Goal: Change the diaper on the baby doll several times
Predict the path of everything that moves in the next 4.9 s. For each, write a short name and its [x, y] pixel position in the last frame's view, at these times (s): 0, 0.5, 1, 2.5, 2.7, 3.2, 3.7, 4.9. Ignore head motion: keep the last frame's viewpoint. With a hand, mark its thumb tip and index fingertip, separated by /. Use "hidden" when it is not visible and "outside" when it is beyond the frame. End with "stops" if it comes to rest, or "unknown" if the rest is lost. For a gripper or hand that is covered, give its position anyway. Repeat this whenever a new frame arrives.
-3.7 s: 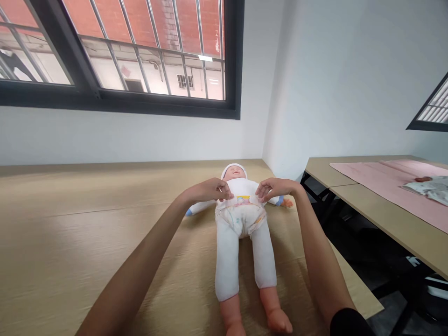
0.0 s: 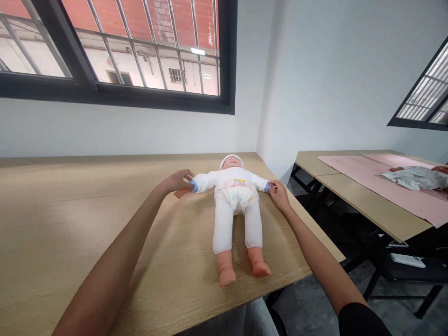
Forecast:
left hand: [193, 188]/[195, 183] [188, 188]/[190, 188] [185, 190]/[184, 189] unknown
right hand: [271, 189]/[267, 184] [274, 188]/[270, 186] [276, 187]/[272, 186] [251, 194]/[258, 202] [250, 196]/[256, 203] [248, 196]/[257, 203] [248, 194]/[257, 202] [252, 197]/[254, 206]

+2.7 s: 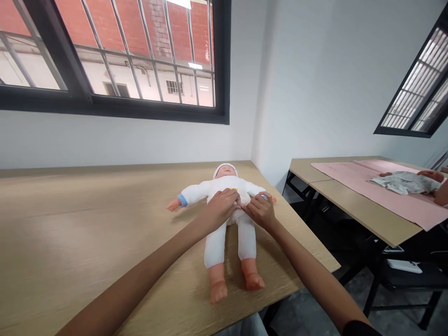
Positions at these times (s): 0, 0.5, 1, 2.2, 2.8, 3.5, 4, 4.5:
left hand: [238, 203]/[239, 208] [241, 204]/[241, 207] [241, 203]/[241, 204] [249, 205]/[246, 207] [252, 207]/[249, 209] [253, 209]/[249, 212] [256, 211]/[250, 210] [253, 210]/[253, 210]

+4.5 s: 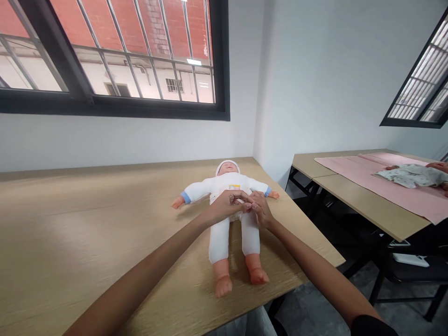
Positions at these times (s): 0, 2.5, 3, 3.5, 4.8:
left hand: [255, 206]/[255, 206] [252, 210]/[250, 213] [252, 210]/[251, 213] [249, 206]/[249, 210] [246, 206]/[244, 208]

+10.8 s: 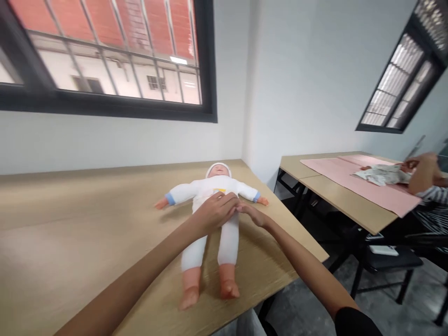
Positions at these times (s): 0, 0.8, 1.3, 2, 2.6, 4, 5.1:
right hand: [233, 206]/[227, 214] [240, 197]/[240, 210] [237, 201]/[241, 214] [236, 202]/[241, 215] [236, 201]/[240, 215] [229, 210]/[231, 209] [230, 208]/[233, 209]

